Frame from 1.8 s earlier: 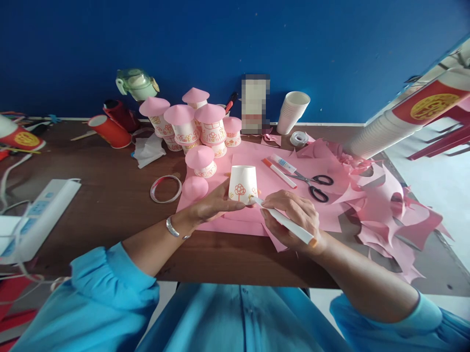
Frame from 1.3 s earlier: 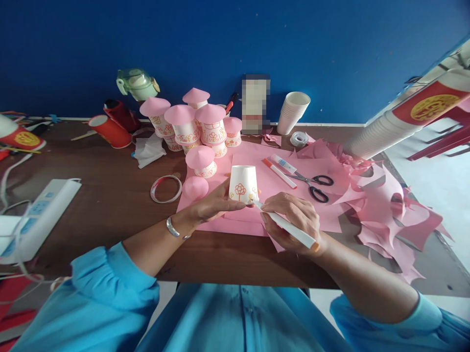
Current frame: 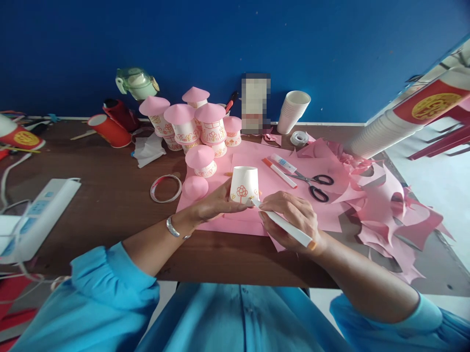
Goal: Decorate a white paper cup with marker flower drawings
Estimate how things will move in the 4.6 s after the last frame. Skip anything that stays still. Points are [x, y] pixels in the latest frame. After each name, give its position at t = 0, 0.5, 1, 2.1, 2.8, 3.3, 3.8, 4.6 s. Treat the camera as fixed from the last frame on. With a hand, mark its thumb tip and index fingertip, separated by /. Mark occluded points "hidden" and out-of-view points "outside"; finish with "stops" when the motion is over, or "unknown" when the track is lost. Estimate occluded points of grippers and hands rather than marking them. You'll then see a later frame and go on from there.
left hand: [253, 209]/[255, 194] [253, 208]/[257, 192] [250, 208]/[255, 194] [250, 204]/[253, 188] [251, 206]/[253, 187] [248, 206]/[252, 187] [249, 206]/[251, 189] [251, 205]/[257, 183]

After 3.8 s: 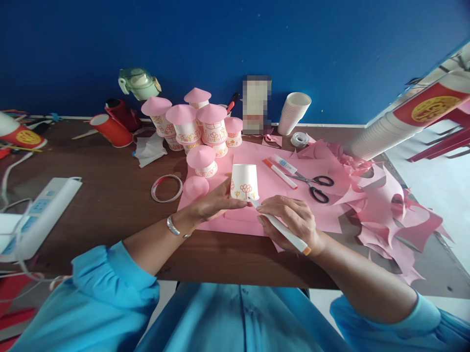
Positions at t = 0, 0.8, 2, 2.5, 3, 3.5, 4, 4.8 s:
white marker with orange end: [281, 227] [279, 229] [283, 229] [279, 229] [278, 227] [283, 231] [285, 215] [280, 226]
left hand: [250, 206]/[251, 190] [252, 205]/[257, 184] [250, 206]/[252, 185] [252, 207]/[255, 188] [254, 207]/[252, 184] [253, 208]/[253, 185] [245, 196]/[253, 177] [252, 206]/[252, 183]
right hand: [261, 214]/[258, 213] [261, 216]/[254, 215] [263, 213]/[259, 215] [261, 214]/[257, 217] [260, 212]/[255, 214] [261, 217]/[258, 220] [267, 203]/[262, 198] [262, 215]/[255, 212]

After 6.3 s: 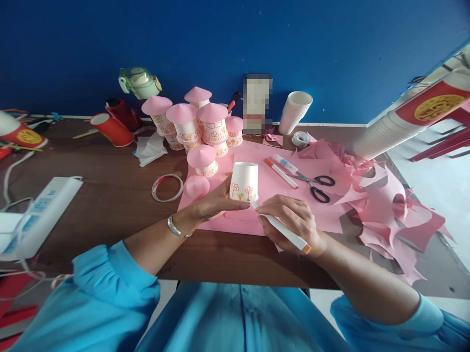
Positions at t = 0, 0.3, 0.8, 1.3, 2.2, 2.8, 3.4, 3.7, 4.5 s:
white marker with orange end: [281, 227] [280, 227] [280, 229] [289, 221] [286, 224] [284, 225] [288, 226] [284, 228] [282, 227]
left hand: [254, 209]/[252, 187] [253, 207]/[252, 186] [254, 208]/[252, 185] [249, 200]/[254, 179] [249, 201]/[257, 185] [248, 202]/[258, 181] [248, 202]/[258, 178] [250, 203]/[257, 182] [251, 208]/[255, 187]
right hand: [262, 214]/[257, 215] [260, 213]/[255, 213] [260, 216]/[254, 217] [271, 208]/[266, 203] [267, 212]/[261, 210] [264, 213]/[257, 211] [268, 210]/[263, 212] [264, 215]/[260, 214] [262, 214]/[256, 214]

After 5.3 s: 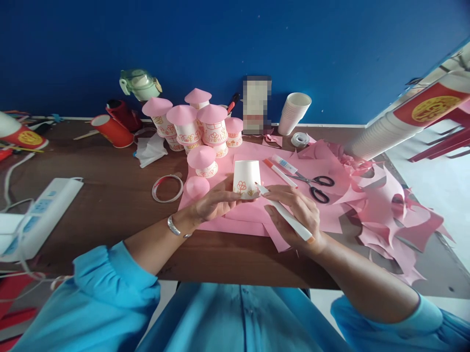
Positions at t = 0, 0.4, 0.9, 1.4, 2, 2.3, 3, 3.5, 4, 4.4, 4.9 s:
white marker with orange end: [287, 216] [283, 220] [282, 225] [283, 222] [283, 226] [282, 226] [280, 228] [290, 217] [283, 219] [285, 222] [284, 223]
left hand: [245, 196]/[256, 183] [255, 205]/[256, 191] [251, 203]/[251, 183] [251, 203]/[253, 186] [250, 206]/[251, 180] [252, 206]/[252, 184] [254, 207]/[254, 186] [247, 199]/[255, 181] [255, 205]/[255, 191] [247, 202]/[256, 187] [247, 202]/[256, 188]
right hand: [269, 204]/[264, 197] [266, 210]/[260, 205] [264, 213]/[257, 213] [266, 209]/[259, 208] [264, 215]/[258, 214] [262, 213]/[257, 214] [261, 215]/[257, 216] [273, 205]/[266, 199] [265, 209]/[259, 201] [267, 211]/[260, 208] [265, 212]/[259, 211]

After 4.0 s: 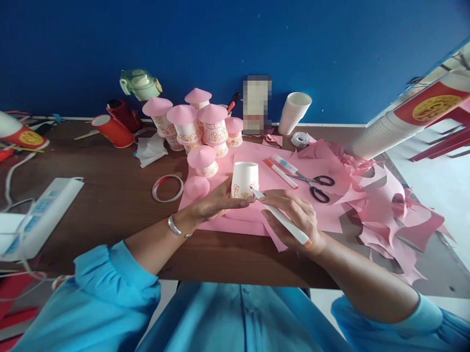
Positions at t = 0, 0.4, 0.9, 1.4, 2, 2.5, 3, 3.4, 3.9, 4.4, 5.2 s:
white marker with orange end: [283, 219] [285, 222] [284, 223] [288, 222] [283, 225] [282, 226] [290, 226] [285, 215] [285, 220] [285, 227] [287, 228]
left hand: [255, 205]/[256, 191] [247, 201]/[256, 187] [247, 202]/[256, 188] [247, 201]/[255, 186] [249, 202]/[254, 185] [253, 206]/[256, 190] [246, 201]/[252, 185] [245, 195]/[257, 183] [246, 198]/[255, 183] [247, 203]/[255, 186] [251, 207]/[255, 185]
right hand: [265, 209]/[259, 201] [267, 211]/[260, 208] [265, 212]/[259, 211] [268, 209]/[263, 208] [264, 212]/[258, 212] [262, 214]/[257, 213] [270, 212]/[264, 210] [268, 206]/[262, 198] [267, 210]/[262, 206] [266, 216]/[260, 211] [267, 218]/[260, 212]

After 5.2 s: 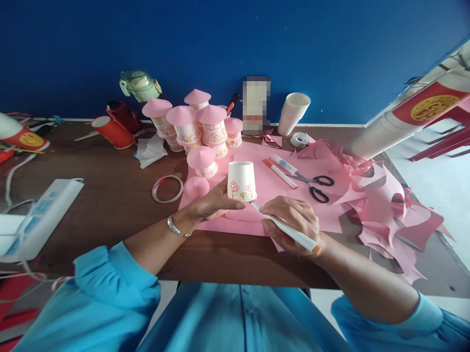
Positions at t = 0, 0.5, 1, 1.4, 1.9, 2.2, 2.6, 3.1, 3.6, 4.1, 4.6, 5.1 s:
white paper cup with flower drawings: [242, 181] [242, 182] [244, 180] [243, 180] [244, 181] [243, 180] [241, 179] [242, 181] [241, 181] [244, 182] [246, 188] [250, 197]
white marker with orange end: [286, 228] [286, 228] [284, 226] [282, 224] [281, 224] [281, 224] [282, 224] [276, 179] [280, 172] [287, 161] [286, 159] [284, 158]
left hand: [250, 207]/[255, 186] [249, 209]/[252, 189] [247, 201]/[252, 188] [253, 204]/[250, 188] [252, 204]/[252, 182] [252, 204]/[255, 182] [250, 201]/[253, 179] [255, 202]/[244, 171] [251, 199]/[239, 172] [249, 202]/[243, 172] [252, 195]/[241, 169] [232, 171]/[230, 163]
right hand: [266, 218]/[259, 212] [266, 218]/[259, 212] [264, 216]/[259, 212] [263, 215]/[257, 210] [262, 213]/[257, 211] [262, 214]/[256, 211] [264, 213]/[257, 207] [265, 189]/[266, 163] [269, 184]/[271, 160] [285, 172]/[279, 159] stops

